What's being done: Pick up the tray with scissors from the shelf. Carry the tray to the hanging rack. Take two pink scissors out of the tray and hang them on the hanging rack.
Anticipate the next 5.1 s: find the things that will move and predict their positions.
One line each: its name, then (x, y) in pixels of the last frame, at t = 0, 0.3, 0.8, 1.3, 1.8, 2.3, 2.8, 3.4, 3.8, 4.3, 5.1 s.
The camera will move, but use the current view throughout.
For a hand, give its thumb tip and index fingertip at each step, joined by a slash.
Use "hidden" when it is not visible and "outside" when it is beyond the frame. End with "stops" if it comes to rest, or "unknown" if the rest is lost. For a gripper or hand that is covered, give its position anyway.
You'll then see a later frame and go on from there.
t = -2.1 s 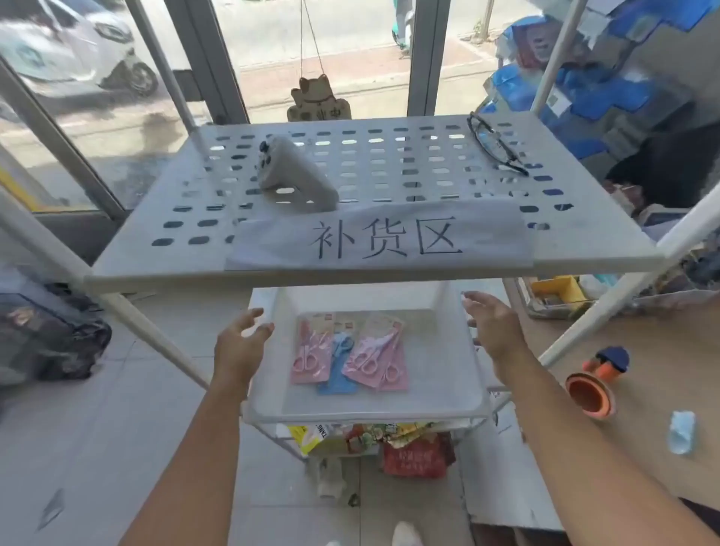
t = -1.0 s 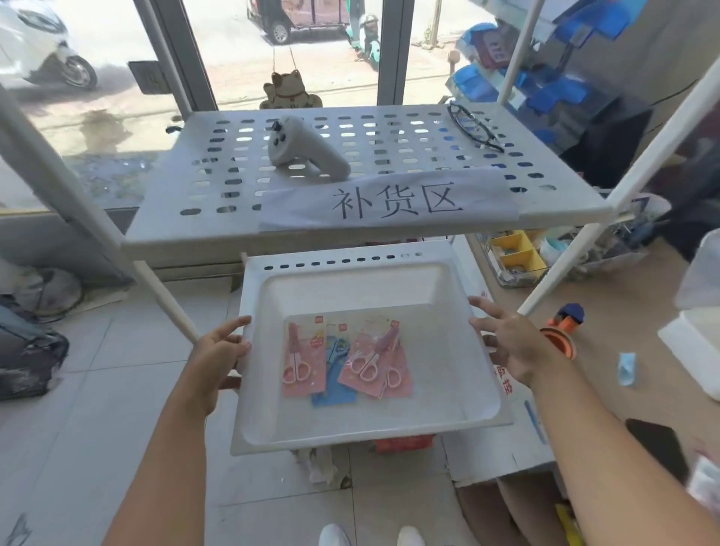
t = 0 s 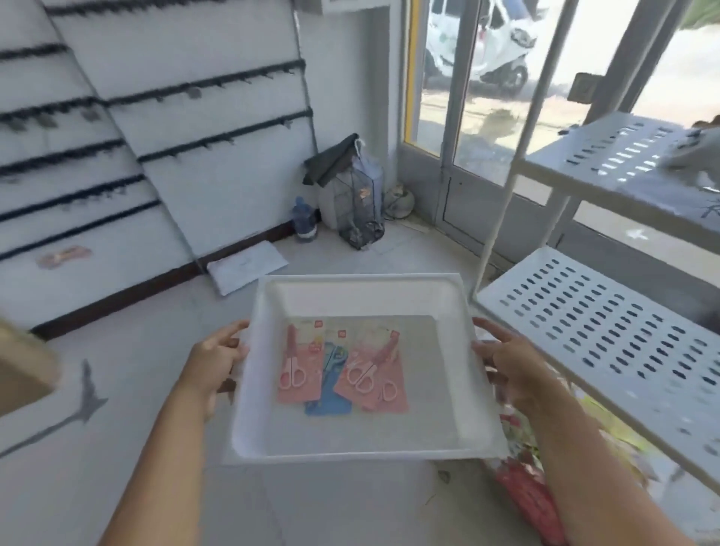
white plastic tray: (366, 366) (206, 377) outside outside outside outside outside outside outside outside outside
left hand: (247, 348)/(255, 323) (69, 397)/(74, 368) outside outside outside outside outside outside outside outside outside
right hand: (472, 347)/(464, 323) (321, 323)/(315, 300) (92, 315)/(85, 297) outside outside outside outside outside outside outside outside

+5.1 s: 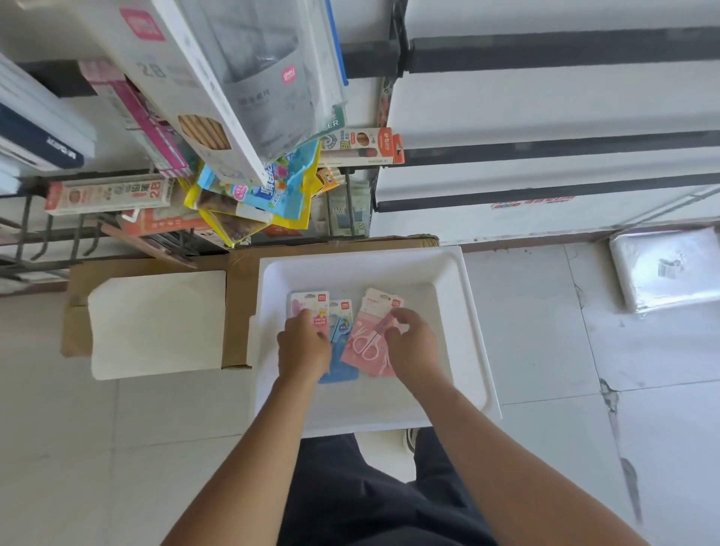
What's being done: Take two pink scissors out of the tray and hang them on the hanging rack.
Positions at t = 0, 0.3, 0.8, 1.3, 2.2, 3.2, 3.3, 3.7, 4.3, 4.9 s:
pink scissors pack with yellow star: (308, 315) (312, 314) (339, 335) (334, 309) hidden hidden hidden hidden hidden hidden
pink scissors pack: (371, 332) (373, 320) (398, 320) (422, 297) hidden hidden hidden hidden hidden hidden
left hand: (320, 325)/(306, 306) (331, 333)/(314, 319) (337, 332)/(328, 322) (340, 307)/(328, 287) unknown
right hand: (396, 327)/(392, 307) (367, 337)/(393, 329) (398, 339)/(412, 316) (419, 310)/(428, 293) unknown

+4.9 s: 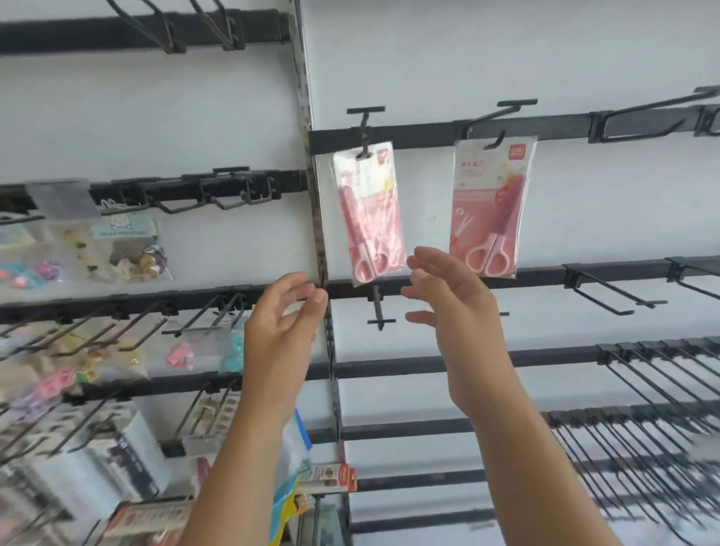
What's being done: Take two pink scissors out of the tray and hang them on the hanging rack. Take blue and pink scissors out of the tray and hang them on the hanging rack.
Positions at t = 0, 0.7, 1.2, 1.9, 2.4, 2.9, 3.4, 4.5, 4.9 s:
pink scissors pack with yellow star: outside outside outside outside outside outside (410, 542) outside outside
left hand: (321, 289)/(312, 270) (257, 442)/(265, 427) outside outside outside outside outside/(321, 530) (662, 300)/(633, 251) (707, 231)/(687, 192)
right hand: (417, 272)/(413, 247) (311, 432)/(306, 419) outside outside outside outside outside/(420, 543) outside outside

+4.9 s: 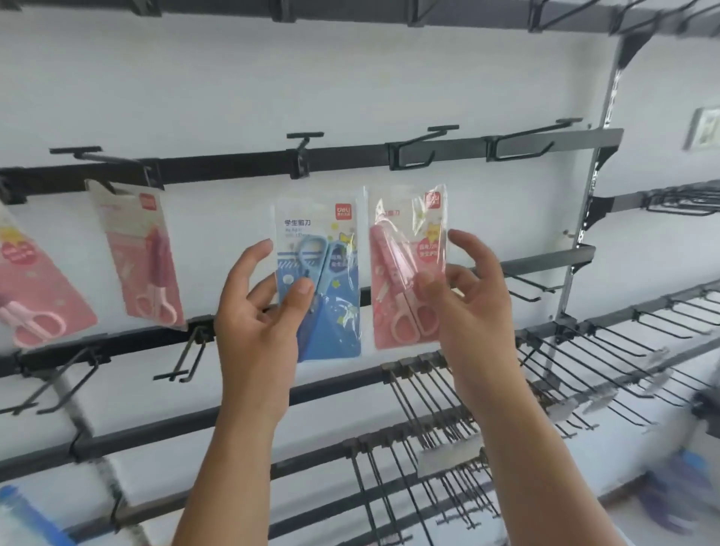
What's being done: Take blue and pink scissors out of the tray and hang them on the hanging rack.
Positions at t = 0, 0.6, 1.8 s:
blue scissors pack: (318, 279) (370, 211) (351, 226)
pink scissors pack with yellow star: (407, 267) (455, 231) (458, 202)
left hand: (307, 276)/(277, 241) (327, 221)/(298, 189) (308, 237)/(281, 211)
right hand: (425, 275)/(444, 232) (451, 241)/(464, 206) (454, 217)/(463, 176)

